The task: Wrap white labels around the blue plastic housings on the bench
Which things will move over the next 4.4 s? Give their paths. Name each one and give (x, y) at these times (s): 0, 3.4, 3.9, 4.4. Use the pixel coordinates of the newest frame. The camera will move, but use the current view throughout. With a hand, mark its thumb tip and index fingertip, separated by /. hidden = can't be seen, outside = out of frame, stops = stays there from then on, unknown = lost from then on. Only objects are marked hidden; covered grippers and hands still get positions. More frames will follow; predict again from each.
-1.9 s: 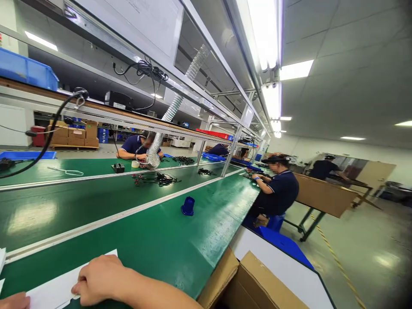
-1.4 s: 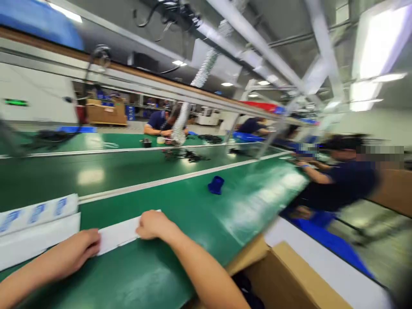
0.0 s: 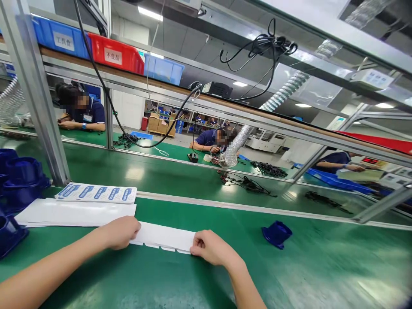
white label backing strip: (164, 237) (122, 213) stops
blue plastic housing: (277, 234) (207, 216) (154, 248) (156, 251)
white and blue label: hidden (216, 196) (184, 189) (171, 206)
right hand: (195, 251)/(196, 256) (199, 223)/(211, 205) (173, 226)/(185, 201) (156, 277)/(173, 215)

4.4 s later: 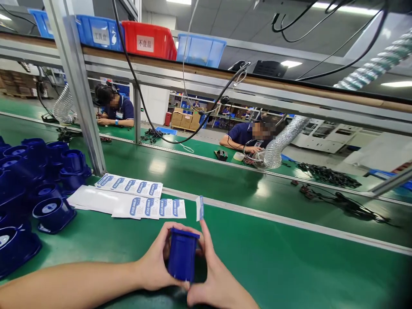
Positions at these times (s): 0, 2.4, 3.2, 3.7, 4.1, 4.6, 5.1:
blue plastic housing: (183, 254) hidden (178, 239) stops
white and blue label: (200, 209) (205, 226) (194, 248) stops
right hand: (186, 286)/(202, 219) (213, 232)/(212, 236) (200, 248)/(203, 258) stops

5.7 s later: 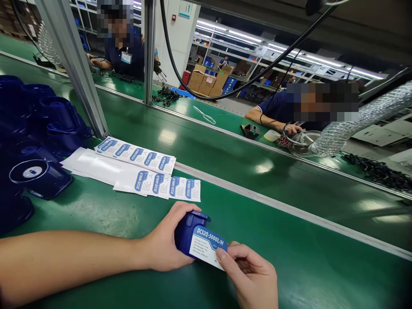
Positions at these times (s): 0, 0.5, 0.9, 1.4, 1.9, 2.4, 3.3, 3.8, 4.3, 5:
blue plastic housing: (191, 233) (193, 238) (195, 245) (196, 252) (193, 228) (199, 227) (198, 230) stops
white and blue label: (209, 247) (206, 250) (207, 255) (206, 266) (200, 234) (208, 232) (203, 235) stops
left hand: (197, 257)/(201, 214) (196, 259)/(204, 219) (189, 259)/(207, 230) (192, 264)/(211, 236) (200, 259)/(193, 209) (196, 244)/(194, 203) (195, 246)/(198, 220) (199, 246)/(199, 220) (201, 247)/(200, 221) (205, 235)/(199, 225)
right hand: (216, 247)/(221, 262) (227, 234)/(226, 222) (192, 250)/(201, 220) (201, 244)/(209, 237) (186, 272)/(212, 211) (205, 247)/(216, 205) (196, 245)/(200, 214) (198, 245)/(200, 212) (200, 248)/(200, 213) (200, 250)/(199, 215)

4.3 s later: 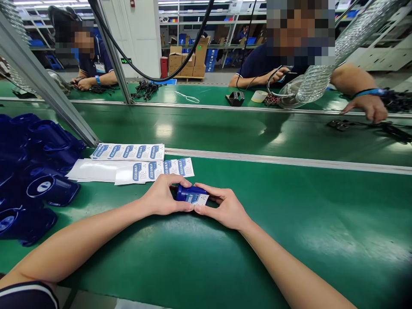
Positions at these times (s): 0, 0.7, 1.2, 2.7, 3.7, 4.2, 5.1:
blue plastic housing: (192, 197) (191, 197) (189, 199) (190, 212) (192, 214) (190, 213) (190, 201)
white and blue label: (197, 200) (196, 200) (194, 206) (191, 216) (193, 223) (194, 219) (186, 207)
left hand: (194, 208)/(191, 190) (195, 198)/(190, 192) (196, 194)/(194, 185) (190, 201)/(194, 184) (191, 209)/(197, 186) (191, 207)/(196, 185) (177, 185)/(184, 174)
right hand: (194, 210)/(192, 184) (193, 210)/(192, 186) (196, 198)/(196, 192) (190, 202)/(193, 204) (183, 214)/(183, 201) (203, 211)/(200, 192) (195, 204)/(191, 178)

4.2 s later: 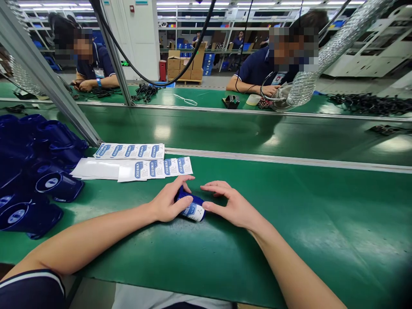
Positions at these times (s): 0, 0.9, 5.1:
blue plastic housing: (191, 206) (191, 195) (282, 185)
white and blue label: (194, 211) (188, 200) (288, 189)
left hand: (191, 200)/(195, 180) (179, 180)/(184, 171) (200, 248)/(211, 240)
right hand: (202, 204)/(199, 188) (195, 197)/(191, 175) (206, 181)/(211, 168)

